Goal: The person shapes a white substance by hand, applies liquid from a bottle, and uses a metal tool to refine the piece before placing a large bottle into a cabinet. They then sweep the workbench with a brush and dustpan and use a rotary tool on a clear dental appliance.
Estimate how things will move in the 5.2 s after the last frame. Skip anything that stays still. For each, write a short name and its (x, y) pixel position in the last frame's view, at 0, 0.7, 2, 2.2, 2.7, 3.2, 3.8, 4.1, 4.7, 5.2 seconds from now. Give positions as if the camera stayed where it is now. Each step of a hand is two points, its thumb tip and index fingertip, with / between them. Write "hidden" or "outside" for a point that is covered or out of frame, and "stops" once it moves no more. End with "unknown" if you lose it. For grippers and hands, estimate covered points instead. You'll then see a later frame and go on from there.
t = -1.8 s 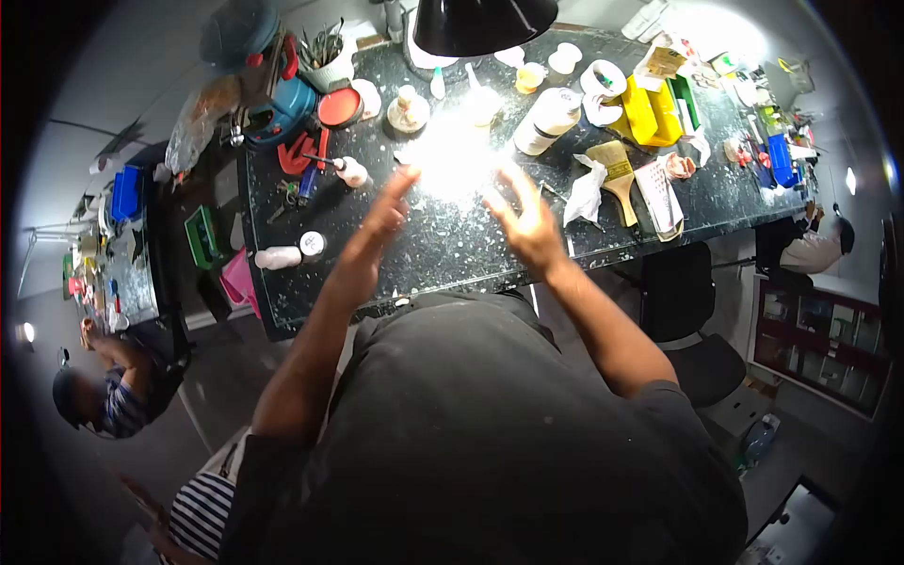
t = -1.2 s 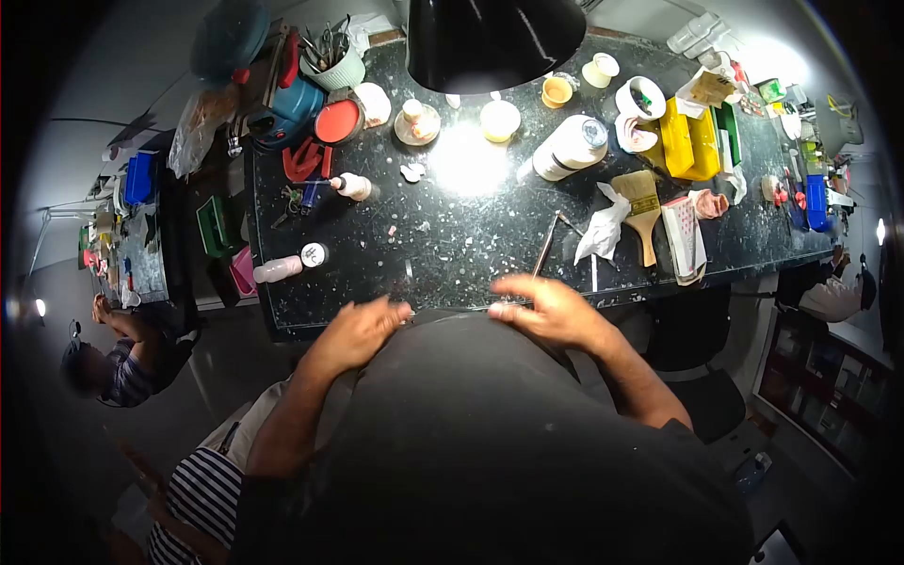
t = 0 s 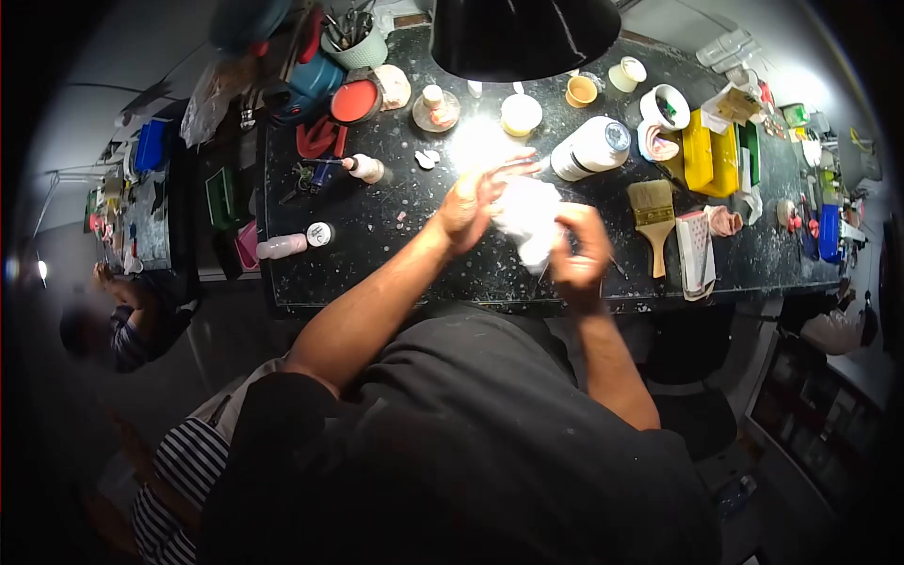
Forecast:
crumpled white tissue: (528, 219) (467, 171) (510, 151) (497, 143) (476, 126) stops
small orange cup: (581, 90) (581, 90) (581, 90) (582, 99) (609, 230) (457, 176) hidden hidden hidden (251, 304)
small cream cup: (521, 114) (521, 114) hidden hidden (584, 199) (491, 181) (254, 325) (261, 312) (272, 291) hidden
white drawer: hidden hidden hidden hidden hidden hidden (222, 278) (222, 278) (246, 277) (248, 298)
left hand: (491, 156)/(527, 155) (445, 157)/(472, 153) (520, 169)/(516, 113) (501, 169)/(491, 114) (532, 134)/(585, 154) (484, 188)/(485, 166) (245, 322)/(241, 313) (258, 282)/(265, 282) (257, 288)/(264, 283) (256, 293)/(250, 299)
right hand: (556, 232)/(554, 216) (470, 194)/(456, 165) (628, 101)/(647, 109) (589, 109)/(587, 93) (590, 199)/(611, 199) (498, 145)/(496, 125) (450, 152)/(443, 139) (411, 179)/(417, 172) (414, 227)/(423, 222) (447, 278)/(449, 268)

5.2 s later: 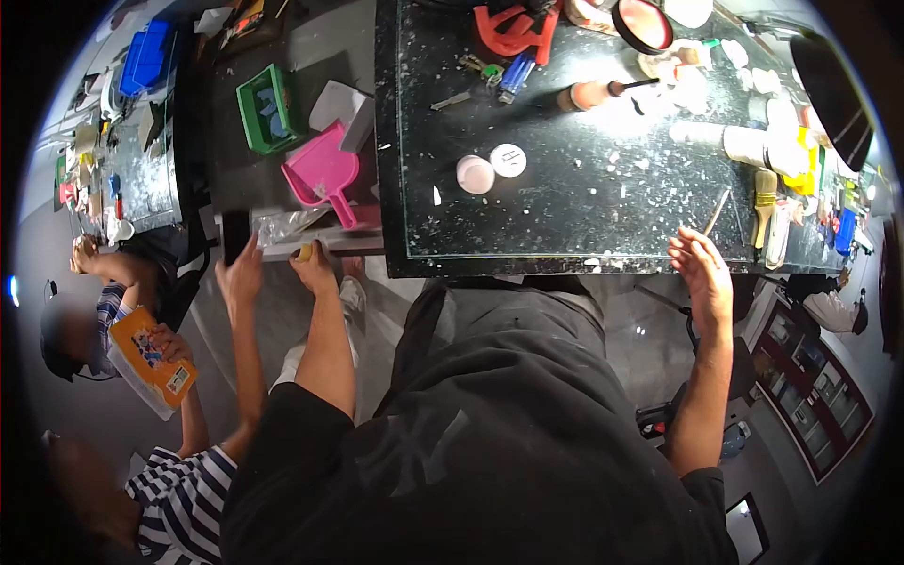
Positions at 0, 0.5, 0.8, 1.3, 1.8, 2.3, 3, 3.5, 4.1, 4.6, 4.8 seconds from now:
white bottle cap with lettering: (508, 160) (508, 160) (508, 160) (508, 160) (523, 160) (539, 177) (802, 175) (802, 171) (799, 170) (803, 171) (809, 176)
white drawer: (304, 247) (304, 271) (359, 286) (343, 290) stops
left hand: (314, 239)/(299, 247) (318, 249)/(311, 283) (339, 284)/(308, 289) (703, 192)/(692, 185) (558, 178)/(548, 141) (554, 198)/(568, 158) (796, 184)/(814, 170) (799, 178)/(810, 160) (795, 186)/(803, 165) (798, 182)/(804, 150) (801, 191)/(811, 143)
right hand: (697, 245)/(683, 231) (713, 258)/(700, 245) (728, 237)/(726, 227) (766, 194)/(763, 194) (814, 174)/(809, 165) (817, 209)/(817, 193) (756, 168)/(780, 145) (755, 167)/(777, 141) stops

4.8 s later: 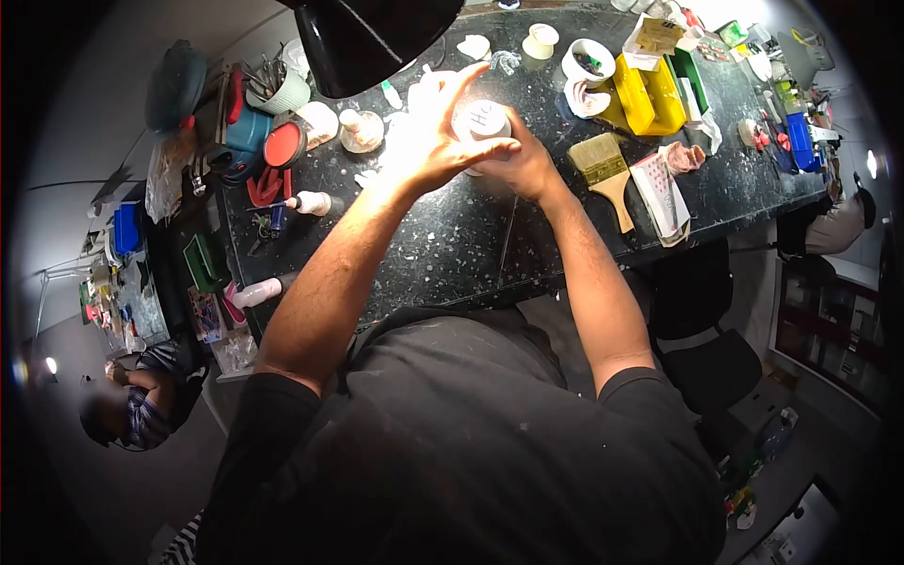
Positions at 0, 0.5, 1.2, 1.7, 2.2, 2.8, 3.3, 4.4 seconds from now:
white bottle cap with lettering: (483, 117) (511, 90) (561, 65) stops
large white bottle: (482, 136) (498, 110) (531, 97) stops
thin metal spatula: (554, 216) (554, 216) (554, 216) (554, 216) (554, 216) (544, 206) (332, 277) (331, 263)
brown-handled wax knife: (506, 243) (506, 243) (506, 243) (506, 243) (506, 243) (506, 243) (506, 243) (336, 253)
small white putty scraps: (366, 179) (366, 179) (361, 183) (387, 190) (486, 251) (547, 207) (360, 247) hidden
left hand: (506, 141)/(487, 72) (477, 141)/(452, 79) (292, 328)/(290, 318) (270, 362)/(270, 354) (252, 314)/(241, 303) (231, 338)/(208, 333) (326, 280)/(343, 275) (326, 260)/(339, 272)
right hand: (471, 167)/(489, 110) (488, 133)/(504, 91) (357, 196)/(355, 172) (377, 207)/(374, 188) (474, 239)/(465, 231) (527, 201)/(535, 202) (350, 257)/(355, 237) (351, 261)/(340, 247)

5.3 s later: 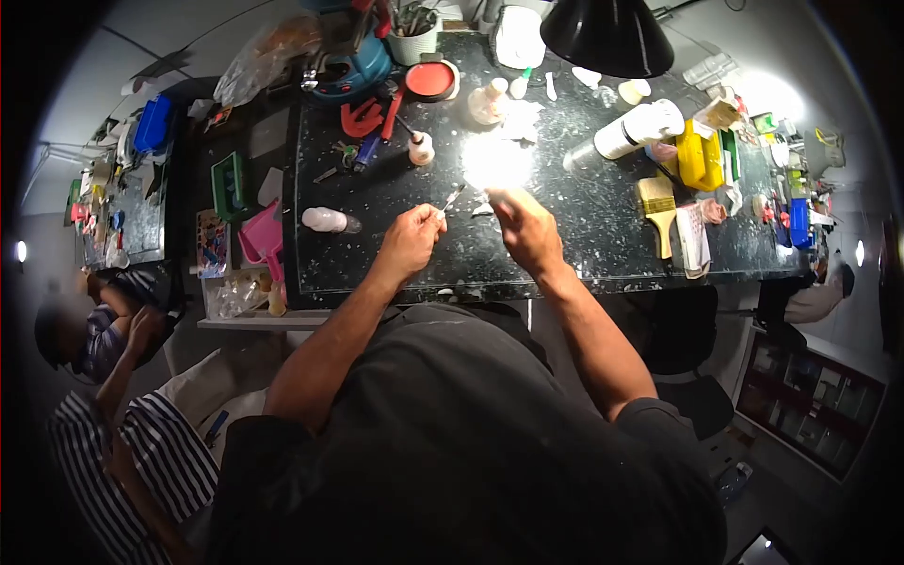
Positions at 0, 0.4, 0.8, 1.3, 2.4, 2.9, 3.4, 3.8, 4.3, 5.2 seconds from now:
crumpled white tissue: (520, 120) (520, 120) (520, 120) (520, 120) (520, 120) (520, 120) (520, 120) (520, 120) (535, 129) (648, 413)
thin metal spatula: (446, 206) (441, 213) (414, 207) (419, 215) (410, 219) (387, 223) (417, 216) (421, 204) (451, 220) (670, 402)
brown-handled wax knife: (487, 195) (488, 206) (481, 224) (436, 214) (460, 198) (548, 188) (579, 191) stops
small white putty scraps: (483, 209) (483, 209) (483, 209) (483, 209) (483, 209) (483, 209) (488, 209) (544, 156) hidden hidden
left hand: (440, 214)/(442, 233) (439, 222)/(439, 241) (413, 213)/(427, 216) (416, 216)/(429, 226) (409, 224)/(410, 242) (401, 229)/(399, 230) (421, 232)/(421, 229) (423, 219)/(425, 219) (450, 233)/(451, 230) (659, 389)/(658, 382)
right hand: (499, 206)/(492, 190) (499, 215)/(491, 200) (470, 220)/(472, 199) (452, 230)/(439, 209) (475, 219)/(463, 201) (553, 204)/(556, 185) (487, 215)/(489, 202) (544, 134)/(541, 134) (527, 128)/(527, 129) (670, 410)/(666, 403)

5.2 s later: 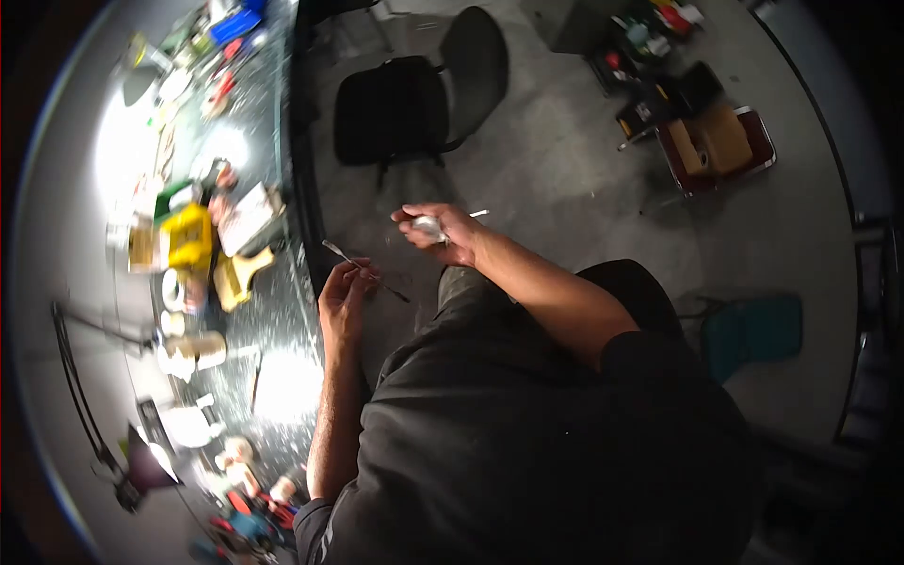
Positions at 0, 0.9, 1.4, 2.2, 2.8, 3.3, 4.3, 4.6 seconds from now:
crumpled white tissue: (428, 226) (606, 54) (679, 47) (703, 55) (697, 47) (699, 54) (698, 60) (702, 73)
thin metal spatula: (363, 270) (588, 37) (653, 19) (672, 22) (667, 17) (666, 20) (664, 26) (658, 25)
left hand: (366, 270)/(366, 260) (589, 28)/(593, 30) (656, 12)/(658, 16) (673, 17)/(674, 20) (669, 13)/(670, 20) (671, 15)/(673, 21) (665, 20)/(662, 24) (657, 19)/(656, 23)
right hand: (407, 206)/(398, 219) (619, 43)/(606, 40) (683, 37)/(678, 36) (708, 44)/(704, 42) (705, 42)/(700, 41) (705, 43)/(702, 43) (702, 50)/(700, 48) (709, 65)/(704, 63)

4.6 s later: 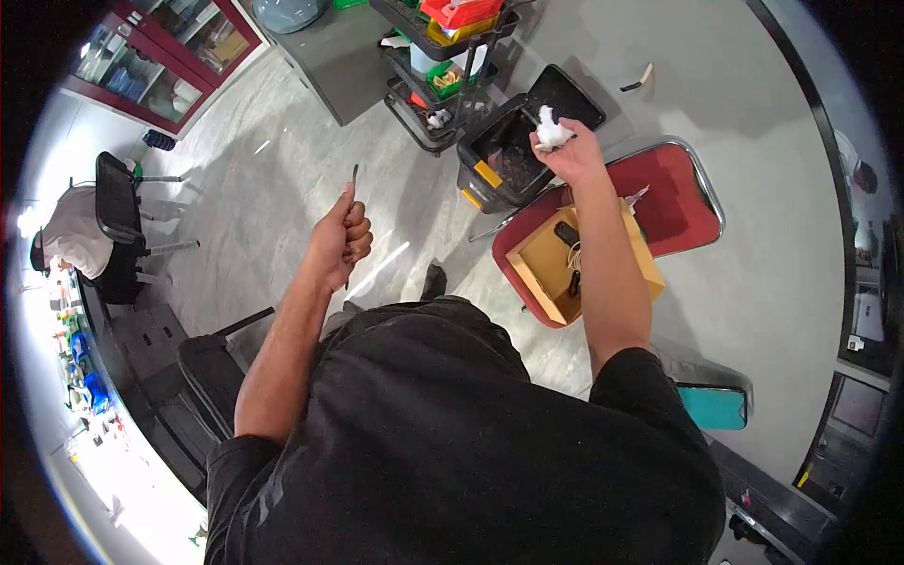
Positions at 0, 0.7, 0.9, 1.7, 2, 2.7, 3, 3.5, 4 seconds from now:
crumpled white tissue: (551, 131) (515, 151) hidden hidden hidden hidden hidden hidden hidden
thin metal spatula: (350, 219) (335, 249) (301, 257) (295, 554) outside outside outside outside outside
left hand: (348, 185)/(341, 225) (324, 221)/(343, 224) (291, 243)/(302, 232) outside/(343, 560) outside outside outside outside outside
right hand: (561, 122)/(548, 119) (549, 96)/(543, 106) (448, 117)/(448, 106) (296, 556)/(298, 555) outside outside outside outside outside

